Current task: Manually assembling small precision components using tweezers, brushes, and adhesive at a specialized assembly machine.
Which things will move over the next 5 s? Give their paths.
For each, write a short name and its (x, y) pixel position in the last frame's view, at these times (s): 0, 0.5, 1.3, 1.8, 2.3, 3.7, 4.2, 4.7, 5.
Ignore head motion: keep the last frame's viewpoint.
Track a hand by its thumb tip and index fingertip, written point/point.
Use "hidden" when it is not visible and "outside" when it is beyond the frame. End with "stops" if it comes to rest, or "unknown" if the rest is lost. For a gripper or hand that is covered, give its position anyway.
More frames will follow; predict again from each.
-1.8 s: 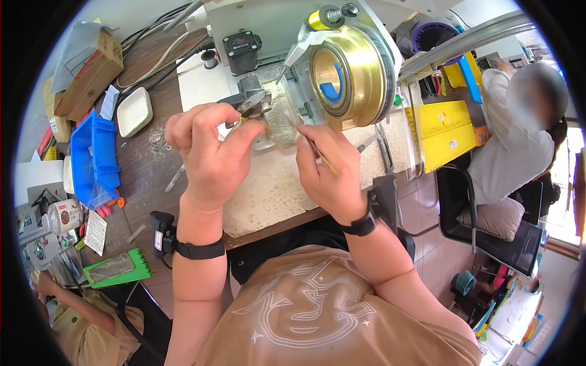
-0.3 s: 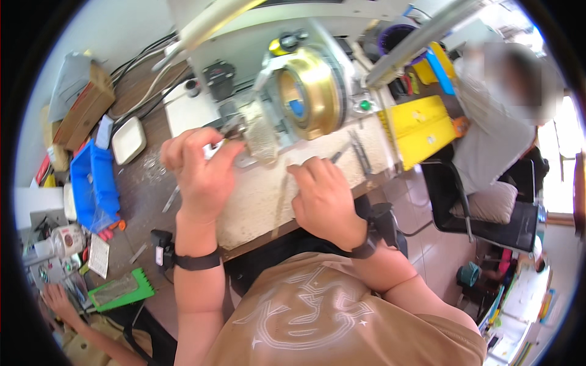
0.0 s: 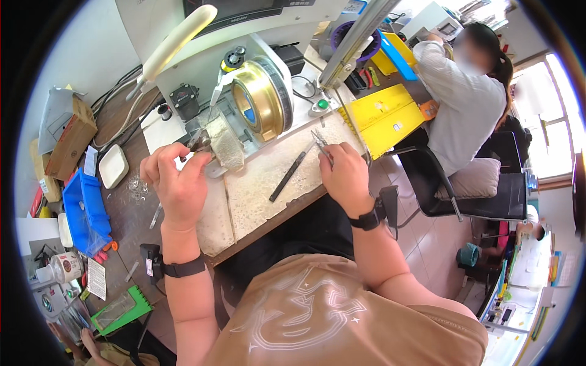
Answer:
metal thread snips: (322, 146) (328, 139) (341, 146) (341, 146) (341, 145) (330, 140) (328, 145) (332, 142) (334, 144)
left hand: (201, 159)/(206, 159) (205, 161)/(210, 158) (212, 169)/(209, 170) (166, 148)/(168, 152) (176, 156)/(179, 157) (199, 225)/(196, 227) (195, 225)/(194, 229) (204, 225)/(191, 216) (213, 224)/(192, 211)
right hand: (322, 156)/(328, 153) (331, 150)/(336, 149) (339, 153)/(342, 156) (338, 153)/(341, 156) (338, 153)/(341, 156) (326, 147)/(329, 149) (324, 152)/(329, 154) (329, 150)/(333, 153) (333, 151)/(337, 155)

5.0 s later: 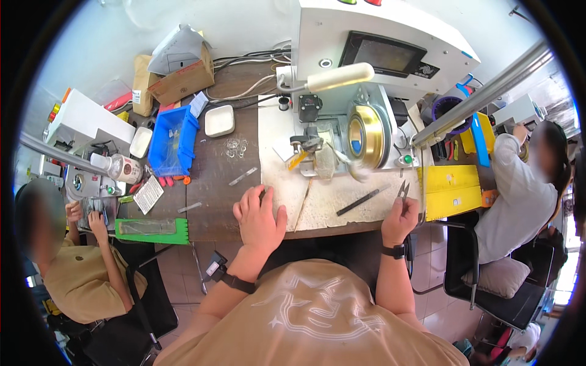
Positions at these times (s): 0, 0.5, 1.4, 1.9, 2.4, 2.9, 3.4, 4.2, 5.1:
metal thread snips: (402, 194) (404, 196) (345, 202) (336, 170) (335, 168) (332, 162) (381, 196) (394, 194) (394, 194)
left hand: (282, 209)/(270, 191) (286, 207)/(273, 182) (297, 139)/(299, 129) (307, 143)/(305, 140) (315, 144)/(310, 143) (309, 151)/(307, 150) (216, 194)/(201, 188) (146, 121)/(139, 116) (298, 150)/(298, 157)
right hand: (399, 199)/(400, 204) (400, 202)/(402, 206) (353, 209)/(345, 193) (326, 179)/(341, 159) (326, 173)/(341, 153) (326, 173)/(337, 156) (376, 206)/(386, 195) (406, 200)/(414, 191) (329, 135)/(325, 137)

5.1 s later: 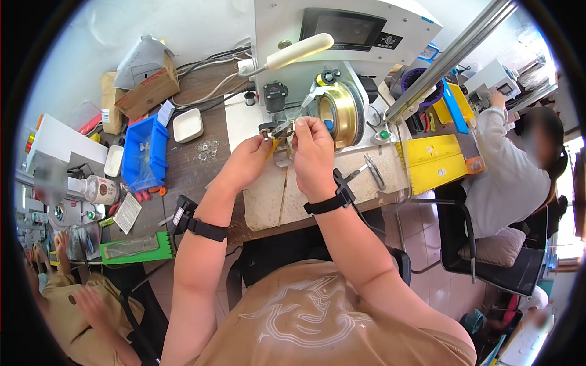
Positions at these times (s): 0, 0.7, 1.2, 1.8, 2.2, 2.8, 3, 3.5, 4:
white glue bottle with needle tip: hidden hidden hidden (431, 92) (470, 143) (378, 178) stops
tiny hook with thin line: (293, 125) (293, 124) (314, 162) hidden hidden (312, 159) stops
left hand: (270, 141)/(270, 150) (288, 124)/(284, 122) (309, 165)/(308, 161) (299, 165)/(300, 164) (302, 164)/(308, 161) stops
right hand: (298, 120)/(295, 122) (299, 120)/(291, 124) (317, 156)/(311, 161) (427, 90)/(433, 91) (482, 148)/(472, 141) (381, 191)/(393, 171) (375, 192)/(392, 172) (376, 187)/(390, 174) (378, 186)/(387, 172)

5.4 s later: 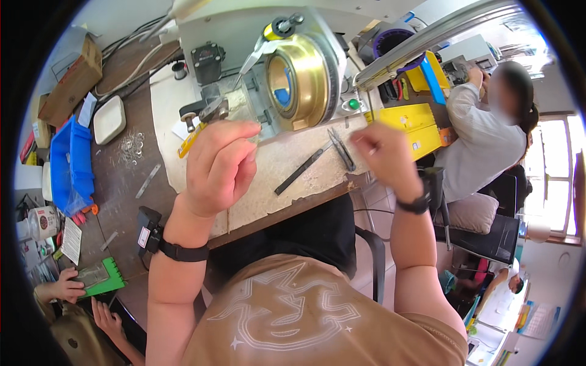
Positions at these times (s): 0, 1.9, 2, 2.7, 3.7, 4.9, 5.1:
black-handled blade tool: (301, 170) (317, 183) (317, 185) (315, 195) (301, 172) stops
tiny hook with thin line: hidden (261, 149) (262, 149) (265, 148) hidden (367, 183) (369, 171)
left hand: (246, 146)/(250, 145) (252, 152)/(254, 151) (253, 151)/(255, 150) (256, 156)/(256, 154) (225, 87)/(219, 80) (363, 185)/(360, 183) (363, 191)/(357, 186)
right hand: (358, 143)/(356, 137) (294, 186)/(310, 158) (291, 185)/(309, 159) (321, 198)/(319, 186) (357, 77)/(356, 76) (374, 190)/(379, 187) (374, 188)/(382, 182)

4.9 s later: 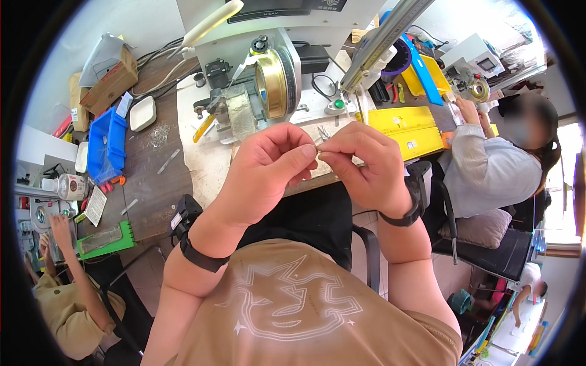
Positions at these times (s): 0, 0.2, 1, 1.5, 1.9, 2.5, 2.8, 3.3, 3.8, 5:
tiny hook with thin line: (317, 147) (318, 138) hidden hidden hidden hidden hidden hidden hidden (277, 217)
left hand: (310, 147)/(313, 149) (311, 152)/(311, 151) (276, 160)/(285, 159) (283, 174)/(287, 176) (245, 190)/(245, 191) (220, 207)/(219, 211) (219, 209)/(219, 213) (194, 184)/(195, 183) (201, 189)/(204, 187) (222, 209)/(248, 211)
right hand: (326, 154)/(326, 149) (328, 154)/(328, 144) (343, 115)/(338, 113) (361, 78)/(356, 89) (477, 61)/(472, 61) unknown

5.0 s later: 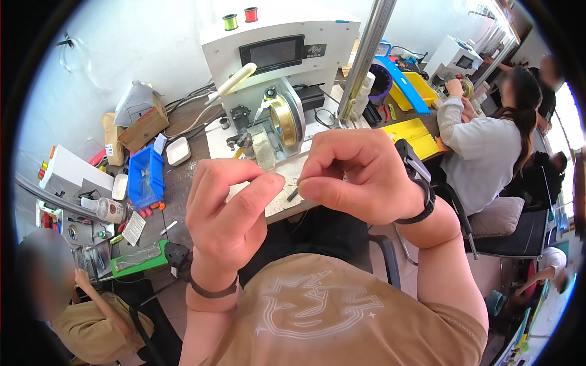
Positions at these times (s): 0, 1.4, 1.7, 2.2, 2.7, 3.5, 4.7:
left hand: (259, 190)/(275, 177) (289, 204)/(290, 204) (268, 197)/(267, 197) (249, 188)/(250, 172) (303, 180)/(303, 171) (388, 192)/(390, 173) (364, 181)/(364, 163)
right hand: (306, 188)/(310, 184) (308, 206)/(311, 212) (285, 198)/(286, 206) (420, 106)/(409, 107) (524, 166)/(519, 169) (396, 176)/(393, 178) (400, 194)/(399, 195)

